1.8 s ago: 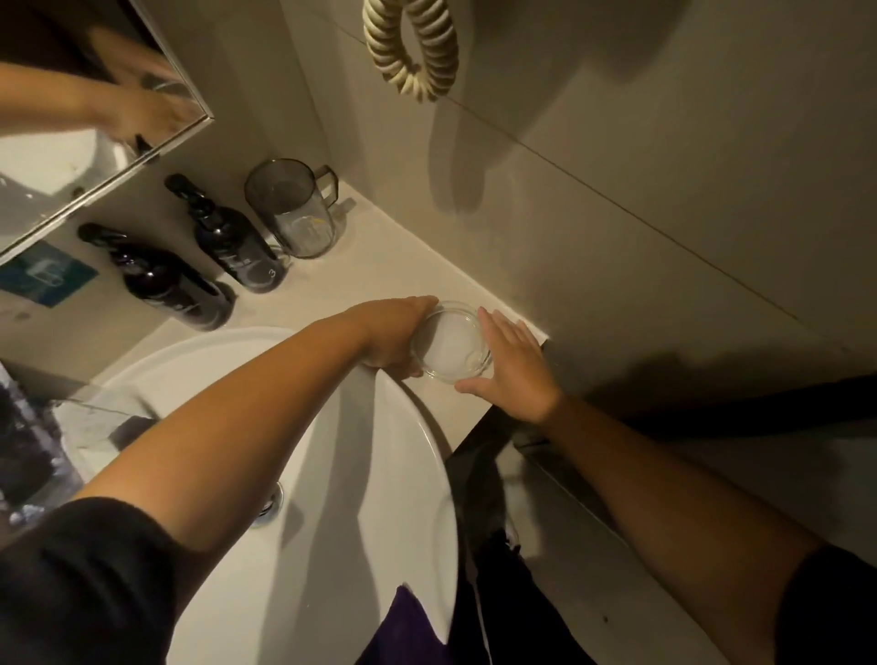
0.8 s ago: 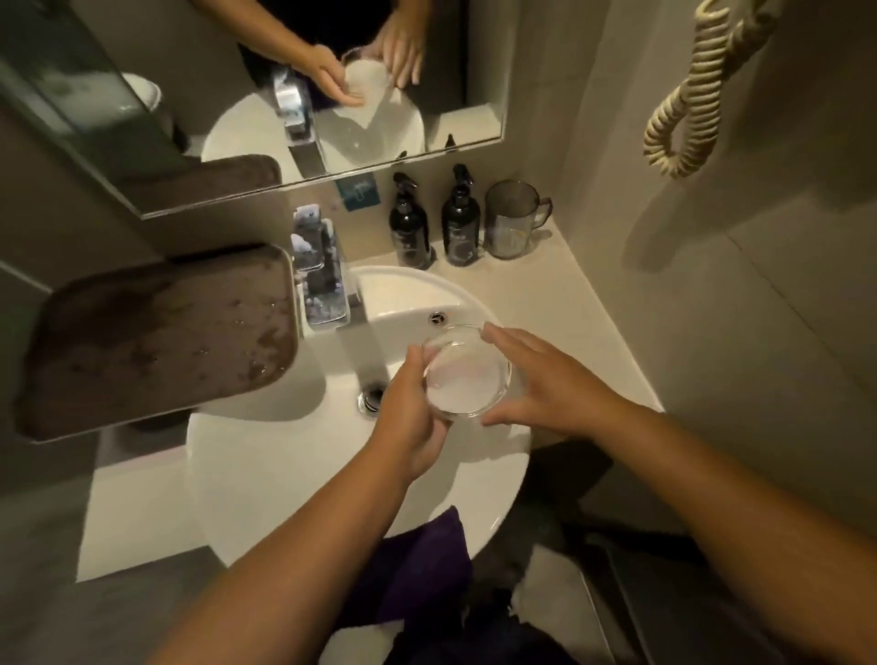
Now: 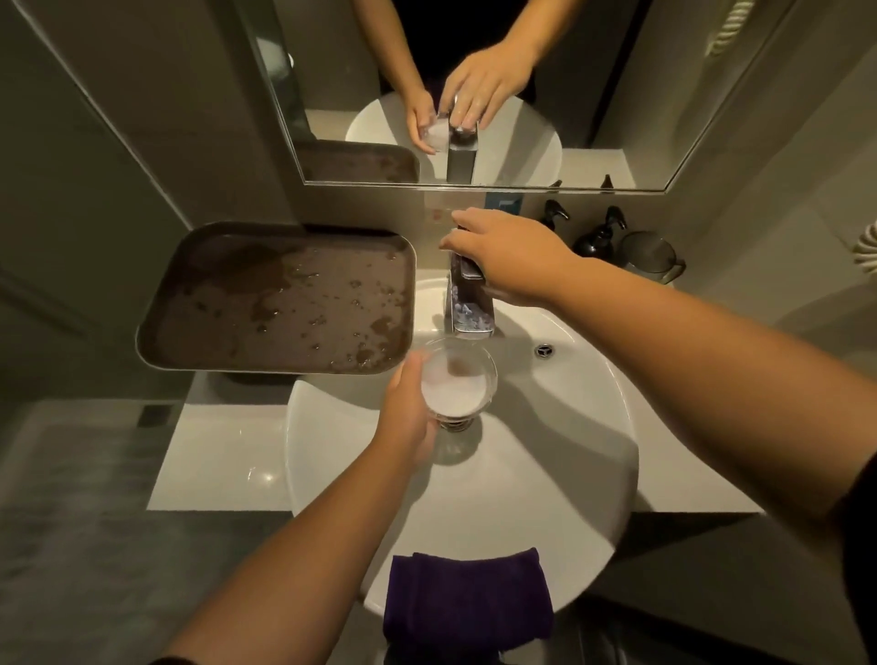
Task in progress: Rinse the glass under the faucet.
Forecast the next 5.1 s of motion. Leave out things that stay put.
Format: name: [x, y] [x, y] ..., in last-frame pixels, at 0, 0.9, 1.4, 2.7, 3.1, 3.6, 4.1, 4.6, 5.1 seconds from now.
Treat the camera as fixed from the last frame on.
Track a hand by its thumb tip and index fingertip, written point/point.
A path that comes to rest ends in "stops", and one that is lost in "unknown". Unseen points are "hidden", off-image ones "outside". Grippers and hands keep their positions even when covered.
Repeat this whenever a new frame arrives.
shallow clear glass dish: [456, 378] [465, 374] [462, 372] [469, 390] [467, 385] [468, 376] [469, 389] [472, 407] [476, 403]
chrome faucet lever: [469, 263] [469, 242] [474, 232] stops
left hand: [421, 349]/[440, 349] [423, 350]/[449, 347] [430, 353]/[443, 350] [445, 385]/[453, 378] [440, 366]/[449, 388] [435, 358]/[441, 377] [440, 367]/[440, 393] [450, 370]/[448, 393] [450, 365]/[453, 386]
right hand: [474, 265]/[443, 232] [481, 247]/[442, 224] [511, 290]/[515, 279] [480, 374]/[473, 381] [485, 364]/[468, 368] [482, 354]/[467, 360] [482, 365]/[470, 376] [472, 372]/[465, 380] [482, 368]/[474, 380]

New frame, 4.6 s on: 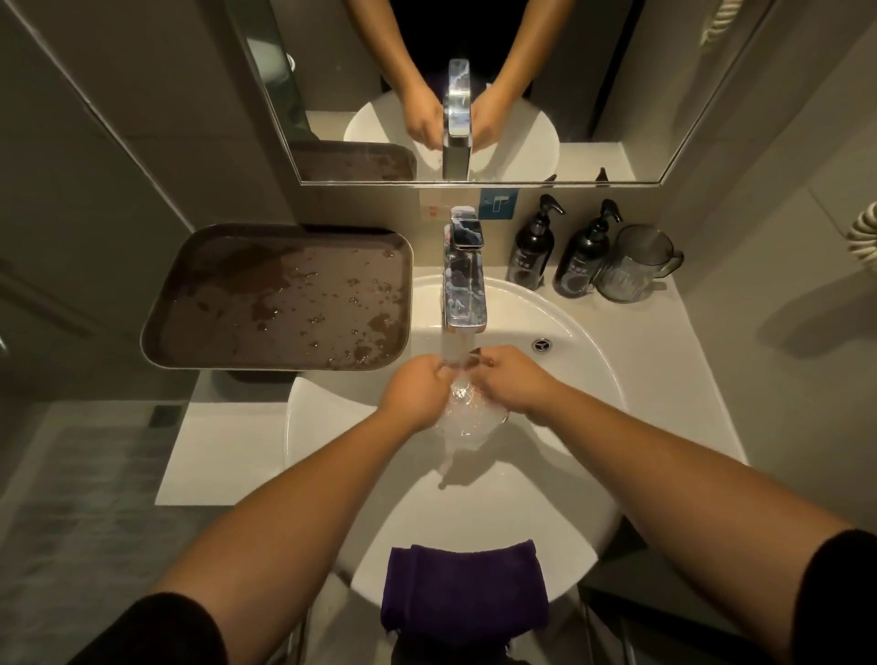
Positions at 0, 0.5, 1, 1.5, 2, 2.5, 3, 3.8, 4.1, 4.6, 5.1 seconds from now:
shallow clear glass dish: [469, 400] [472, 397] [471, 407] [472, 400] [459, 396] [465, 393] [468, 399] [463, 378] [465, 397] [467, 397] [468, 391]
left hand: [447, 365]/[445, 387] [446, 360]/[450, 380] [461, 373]/[453, 396] [451, 387]/[462, 377] [427, 350]/[456, 375] [440, 354]/[451, 383] [436, 369]/[445, 387] [427, 366]/[435, 376] [443, 348]/[454, 375] [444, 352]/[453, 370] [439, 336]/[451, 369]
right hand: [468, 366]/[461, 375] [478, 362]/[470, 374] [466, 375]/[466, 387] [462, 372]/[445, 396] [462, 387]/[444, 357] [472, 348]/[461, 370] [476, 357]/[468, 369] [484, 351]/[475, 360] [465, 355]/[470, 366] [458, 351]/[464, 366] [463, 346]/[468, 363]

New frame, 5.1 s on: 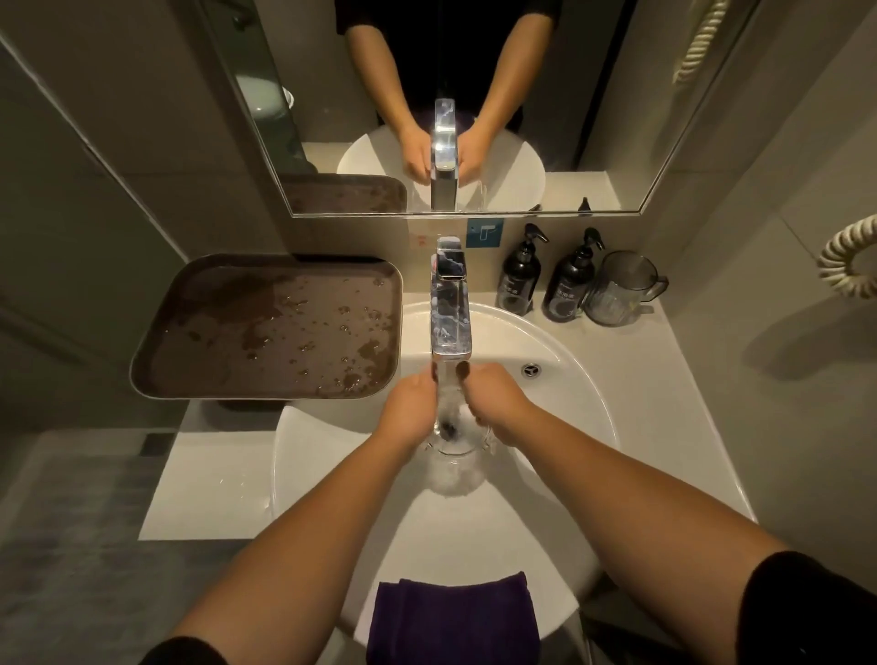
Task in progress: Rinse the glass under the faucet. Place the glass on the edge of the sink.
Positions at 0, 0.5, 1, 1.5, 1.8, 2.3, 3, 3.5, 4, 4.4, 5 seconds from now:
shallow clear glass dish: [456, 418] [448, 401] [457, 407] [460, 404] [456, 412] [454, 411] [456, 414] [463, 452] [346, 455] [194, 487] [208, 482]
chrome faucet lever: [451, 258] [451, 258] [451, 258] [451, 258] [451, 258] [447, 262] [448, 268] [448, 275] stops
left hand: [427, 363]/[440, 397] [399, 359]/[432, 375] [476, 395]/[459, 378] [421, 370]/[449, 383] [413, 370]/[431, 387] [412, 368]/[432, 392] [425, 370]/[437, 396] [474, 439]/[432, 448] [296, 459]/[281, 430] [125, 488]/[148, 497] [154, 491]/[156, 490]
right hand: [452, 373]/[456, 390] [438, 401]/[436, 367] [479, 361]/[452, 376] [483, 362]/[458, 385] [447, 248]/[446, 238] [418, 313]/[423, 265] [431, 318]/[432, 265] [489, 402]/[479, 452] [383, 413]/[370, 436] [216, 450]/[214, 463] [228, 454]/[234, 437]

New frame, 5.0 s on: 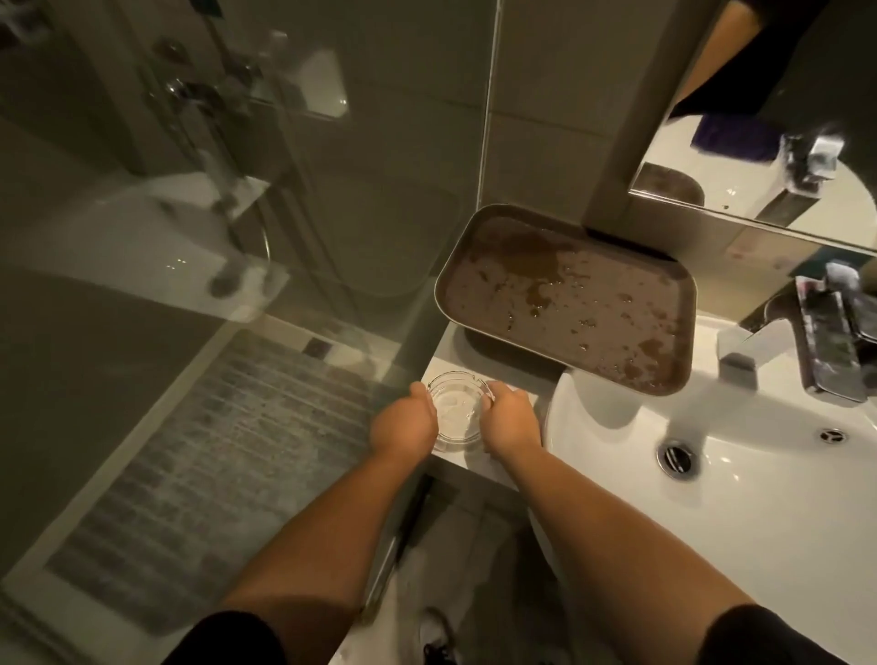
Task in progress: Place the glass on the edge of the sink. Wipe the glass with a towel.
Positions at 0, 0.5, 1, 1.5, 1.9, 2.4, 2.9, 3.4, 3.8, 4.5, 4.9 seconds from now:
purple towel: [701, 655] [701, 655] [701, 655] [690, 655] [700, 651] [593, 514] [451, 410] [449, 410] [444, 407] [451, 413] [460, 408]
left hand: [419, 399]/[414, 399] [423, 405]/[415, 401] [487, 445]/[470, 426] outside/[713, 641] outside [553, 502]/[572, 500] [410, 408]/[414, 413] [420, 412]/[414, 407] [414, 415]/[406, 417] [420, 403]/[412, 402] [432, 425]/[421, 428]
right hand: [485, 393]/[484, 378] [487, 415]/[490, 390] [602, 449]/[599, 433] outside/[713, 656] outside [641, 538]/[608, 504] [492, 428]/[461, 410] [484, 425]/[471, 413] [480, 429]/[456, 408] [459, 414]/[463, 416] [483, 416]/[479, 422]

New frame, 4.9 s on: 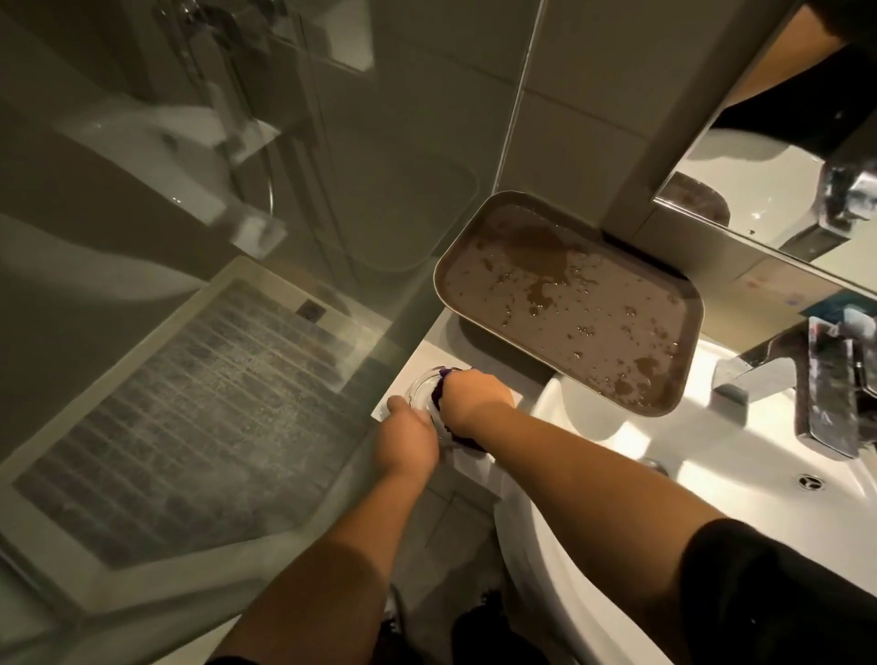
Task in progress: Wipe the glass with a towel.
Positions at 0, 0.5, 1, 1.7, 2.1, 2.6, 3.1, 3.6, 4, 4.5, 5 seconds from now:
left hand: [411, 410]/[399, 411] [409, 391]/[402, 385] [414, 382]/[408, 379] [428, 388]/[418, 383] [426, 392]/[414, 392] [416, 404]/[404, 401] [408, 404]/[398, 396] [415, 383]/[408, 379] [414, 390]/[404, 384] [416, 407]/[404, 405] [414, 407]/[404, 397]
right hand: [464, 409]/[459, 415] [452, 400]/[453, 400] [447, 400]/[447, 399] [461, 399]/[456, 389] [466, 400]/[461, 391] [468, 402]/[463, 397] [459, 396]/[453, 390] [452, 397]/[447, 389] [455, 400]/[452, 393] [465, 407]/[459, 403] [464, 410]/[455, 403]

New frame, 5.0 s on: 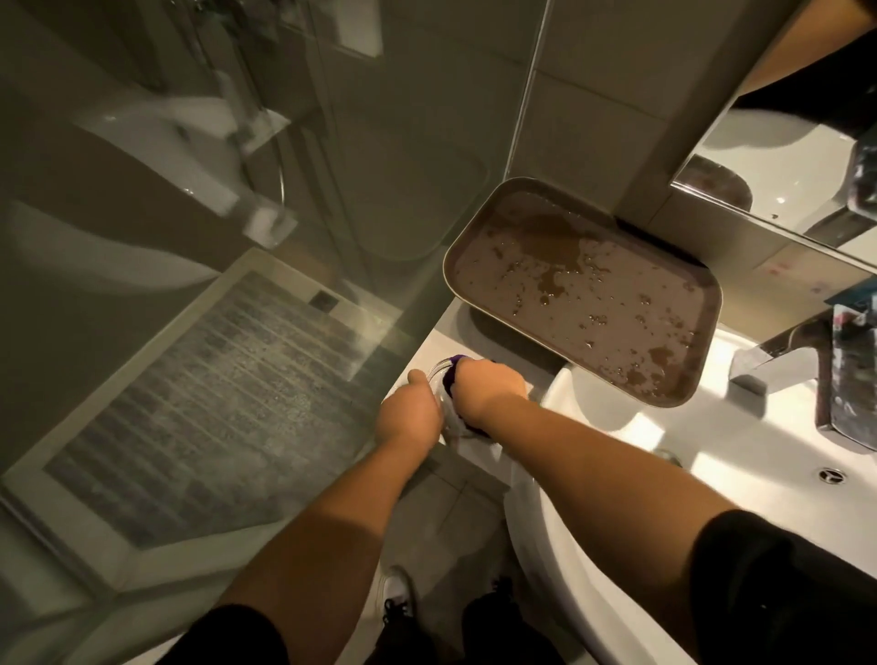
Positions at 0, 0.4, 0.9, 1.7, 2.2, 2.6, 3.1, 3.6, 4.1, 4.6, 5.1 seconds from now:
shallow clear glass dish: [458, 398] [456, 402] [454, 400] [460, 400] [434, 384] [483, 405] [527, 333] [596, 362] [603, 307] [645, 331] [597, 326]
purple towel: [452, 378] [447, 384] [474, 410] [529, 434] [560, 422] [555, 384] [584, 351] [652, 305] [690, 311] [723, 261] [682, 317]
left hand: [424, 395]/[414, 386] [429, 376]/[420, 372] [419, 390]/[416, 375] [442, 395]/[415, 377] [404, 392]/[413, 385] [457, 358]/[460, 381] [490, 294]/[505, 307] [574, 299]/[572, 324] [550, 279]/[577, 294] [617, 272]/[617, 302] [555, 310]/[577, 319]
right hand: [474, 399]/[465, 392] [461, 390]/[457, 389] [460, 391]/[463, 388] [519, 407]/[518, 408] [553, 402]/[553, 397] [542, 361]/[525, 347] [588, 329]/[617, 276] [633, 314]/[628, 241] [677, 310]/[720, 246] [695, 269]/[678, 200] [673, 315]/[692, 260]

